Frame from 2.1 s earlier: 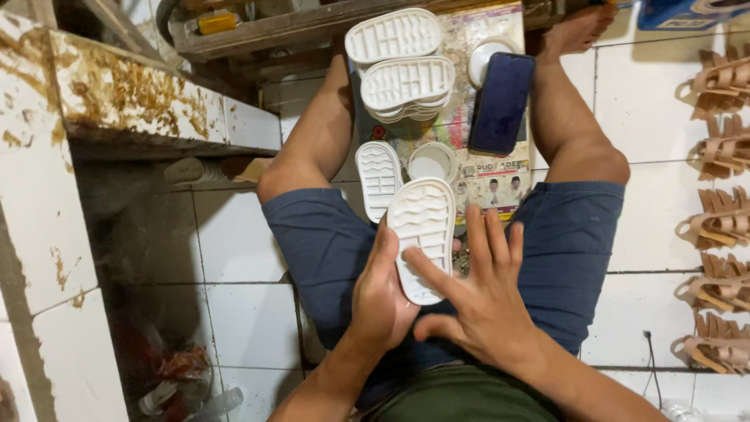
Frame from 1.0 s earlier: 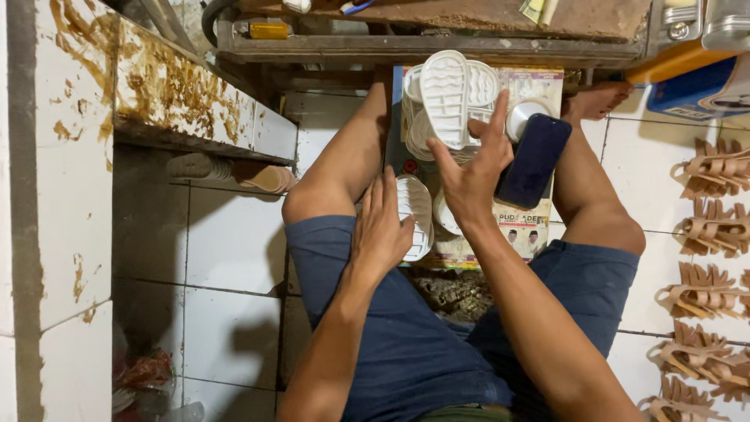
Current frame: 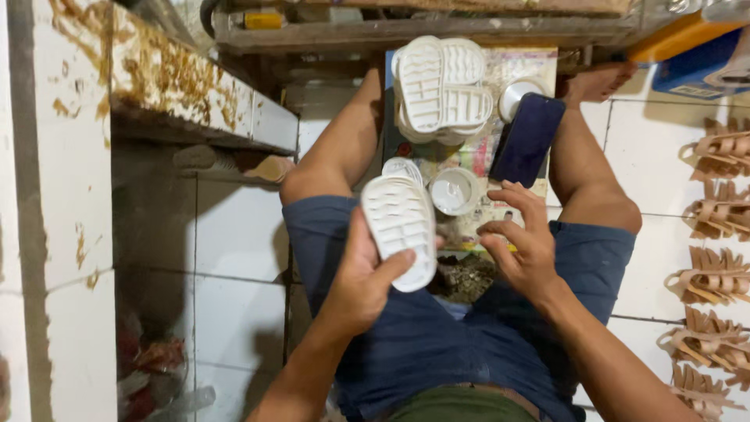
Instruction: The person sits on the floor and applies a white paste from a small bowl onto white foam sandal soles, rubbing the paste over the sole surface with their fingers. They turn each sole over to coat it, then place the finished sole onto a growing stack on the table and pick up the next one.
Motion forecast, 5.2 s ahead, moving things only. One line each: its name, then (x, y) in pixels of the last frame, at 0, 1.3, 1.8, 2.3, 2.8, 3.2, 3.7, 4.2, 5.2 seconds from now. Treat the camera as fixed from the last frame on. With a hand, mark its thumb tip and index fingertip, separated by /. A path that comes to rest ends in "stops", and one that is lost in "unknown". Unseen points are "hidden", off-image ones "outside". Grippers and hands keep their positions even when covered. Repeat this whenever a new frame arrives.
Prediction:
white foam sandal sole: (400, 231) (363, 220) (456, 281) (475, 250) (461, 231) (436, 226) (451, 241) (456, 256) (449, 246)
left hand: (411, 251)/(397, 195) (346, 216)/(346, 180) (452, 294)/(453, 236) (472, 272)/(465, 209) (473, 253)/(441, 196) (446, 253)/(414, 194) (424, 229)/(442, 197) (435, 233)/(451, 200) (419, 244)/(430, 206)
right hand: (474, 246)/(481, 230) (439, 214)/(452, 179) (505, 323)/(494, 252) (499, 343)/(488, 273) (496, 319)/(495, 254) (497, 337)/(483, 268) (434, 336)/(447, 256) (434, 296)/(459, 217) (436, 321)/(475, 241)

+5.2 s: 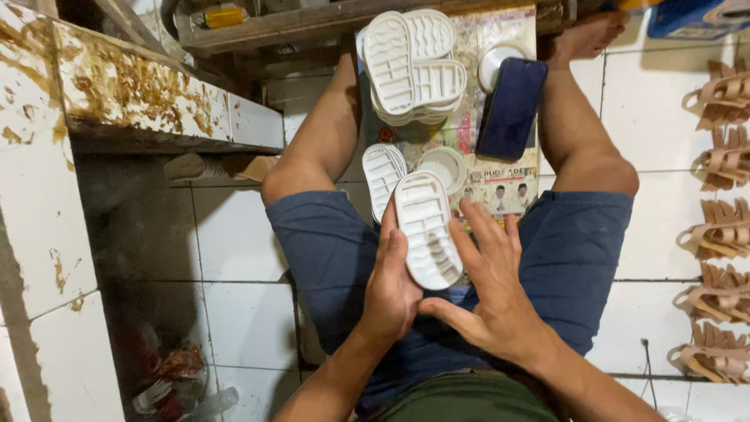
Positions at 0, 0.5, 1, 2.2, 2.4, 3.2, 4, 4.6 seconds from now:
white foam sandal sole: (428, 230) (446, 53) (438, 55) stops
white foam sandal sole: (382, 177) (382, 177) (389, 186) (466, 234) (450, 207) (363, 230) (467, 249) (437, 202)
left hand: (396, 231)/(408, 191) (393, 172)/(361, 129) (387, 183)/(382, 157) (467, 258)/(453, 205) (467, 240)/(442, 197) (357, 228)/(363, 191) (467, 272)/(468, 203) (448, 239)/(416, 175)
right hand: (422, 308)/(452, 222) (436, 101)/(509, 40) (425, 199)/(432, 161) (517, 369)/(496, 274) (461, 296)/(476, 246) (452, 208)/(466, 187) (493, 331)/(486, 253) (440, 347)/(450, 273)

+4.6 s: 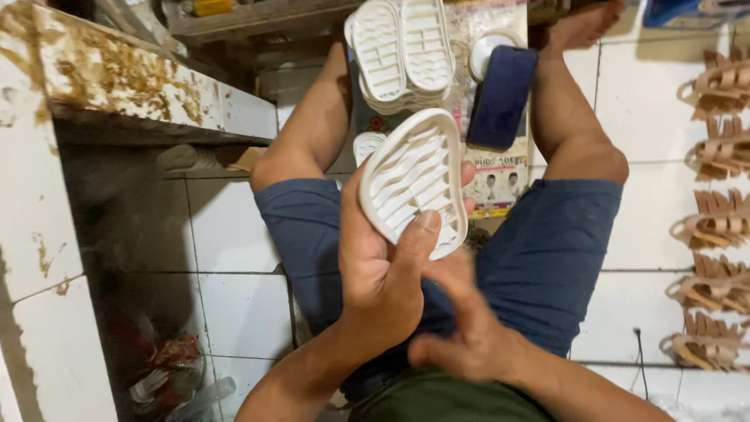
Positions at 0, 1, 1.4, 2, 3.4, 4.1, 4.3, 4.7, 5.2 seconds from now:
white foam sandal sole: (416, 184) (441, 230) (430, 233) (401, 221) (395, 15) stops
white foam sandal sole: (367, 147) (367, 147) (367, 147) (367, 147) (367, 147) (397, 219) (429, 253) (430, 211) (316, 181)
left hand: (425, 221)/(394, 156) (406, 213)/(430, 179) (395, 241)/(415, 189) (368, 206)/(410, 193) (382, 182)/(368, 133) (402, 231)/(389, 175) (429, 271)/(419, 197) (438, 236)/(413, 166) (326, 180)/(310, 156)
right hand: (420, 329)/(432, 257) (422, 290)/(436, 210) (443, 304)/(453, 220) (407, 337)/(402, 260) (419, 192)/(430, 160) (473, 221)/(471, 202) (479, 291)/(465, 221) (458, 300)/(455, 232) (422, 196)/(428, 163)

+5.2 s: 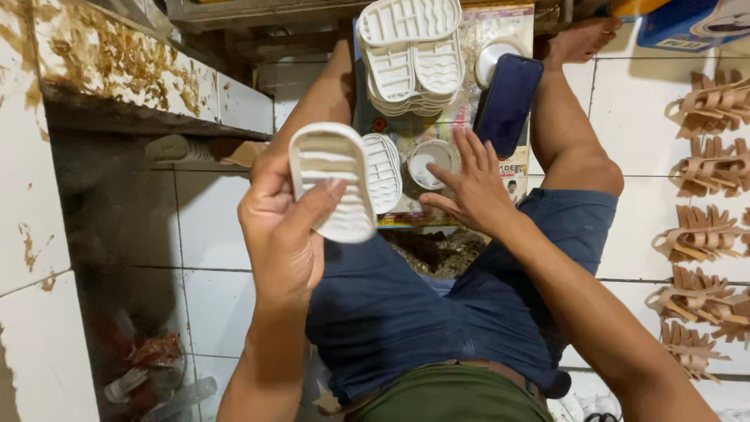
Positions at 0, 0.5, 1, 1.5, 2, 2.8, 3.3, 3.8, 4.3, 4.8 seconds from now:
white foam sandal sole: (332, 182) (408, 230) (459, 235) (433, 197) (419, 199) (411, 209) (435, 233) (425, 237) (416, 91) (421, 68)
left hand: (338, 181)/(323, 155) (405, 250)/(401, 205) (451, 257)/(449, 199) (449, 225)/(418, 179) (413, 229)/(408, 169) (398, 204)/(417, 164) (406, 233)/(411, 181) (392, 223)/(426, 190) (384, 90)/(367, 60) (382, 183)/(369, 135)
right hand: (424, 199)/(430, 167) (470, 247)/(471, 211) (491, 308)/(483, 232) (467, 331)/(460, 250) (460, 316)/(438, 248) (403, 297)/(415, 210) (437, 299)/(452, 217) (466, 283)/(463, 213) (473, 109)/(485, 74) (418, 195)/(426, 156)

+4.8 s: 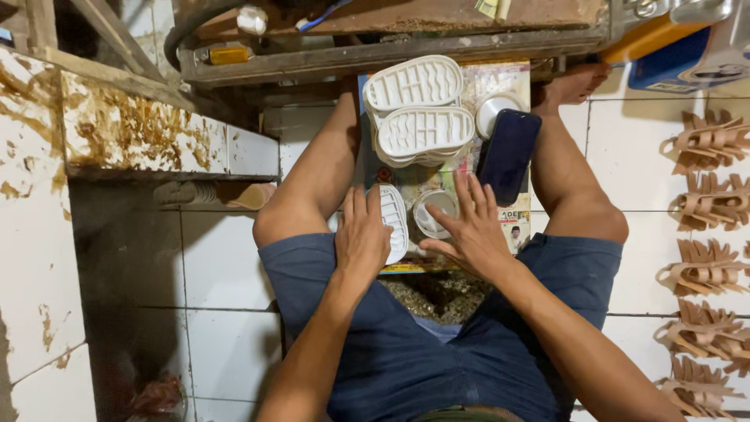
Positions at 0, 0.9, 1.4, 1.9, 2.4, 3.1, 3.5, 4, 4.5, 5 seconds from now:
white foam sandal sole: (393, 223) (464, 346) (499, 333) (319, 286) (399, 313) (471, 334) (482, 317) (444, 314) (442, 304) (459, 309)
left hand: (389, 231)/(375, 185) (465, 372)/(469, 290) (514, 368)/(497, 303) (318, 270)/(312, 237) (402, 335)/(396, 264) (463, 351)/(460, 275) (474, 337)/(465, 256) (454, 336)/(439, 269) (404, 306)/(436, 242) (417, 291)/(439, 236)
right hand: (424, 244)/(431, 206) outside/(496, 360) (512, 418)/(525, 332) (426, 250)/(432, 213) (468, 286)/(473, 260) (499, 418)/(497, 324) (484, 401)/(486, 314) outside/(451, 350) (434, 394)/(444, 289) (424, 383)/(436, 288)

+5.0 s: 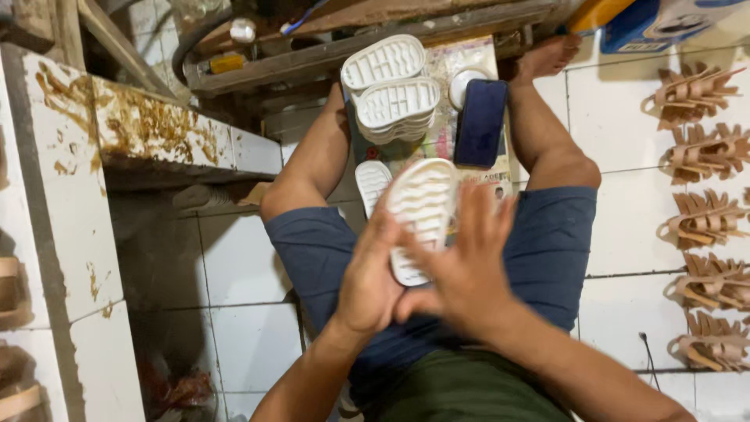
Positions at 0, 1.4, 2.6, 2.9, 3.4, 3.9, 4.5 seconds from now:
white foam sandal sole: (420, 220) (368, 79) (369, 86) stops
white foam sandal sole: (373, 185) (373, 185) (420, 242) (431, 228) (355, 201) (381, 228) (432, 226)
left hand: (385, 211)/(406, 174) (380, 190)/(351, 149) (421, 263)/(420, 212) (438, 250)/(432, 203) (348, 209)/(333, 176) (386, 240)/(377, 202) (431, 244)/(422, 198)
right hand: (408, 304)/(412, 225) (372, 119)/(431, 55) (463, 284)/(449, 218) (460, 271)/(452, 201) (423, 220)/(422, 193) (445, 219)/(455, 204) (466, 286)/(458, 221)

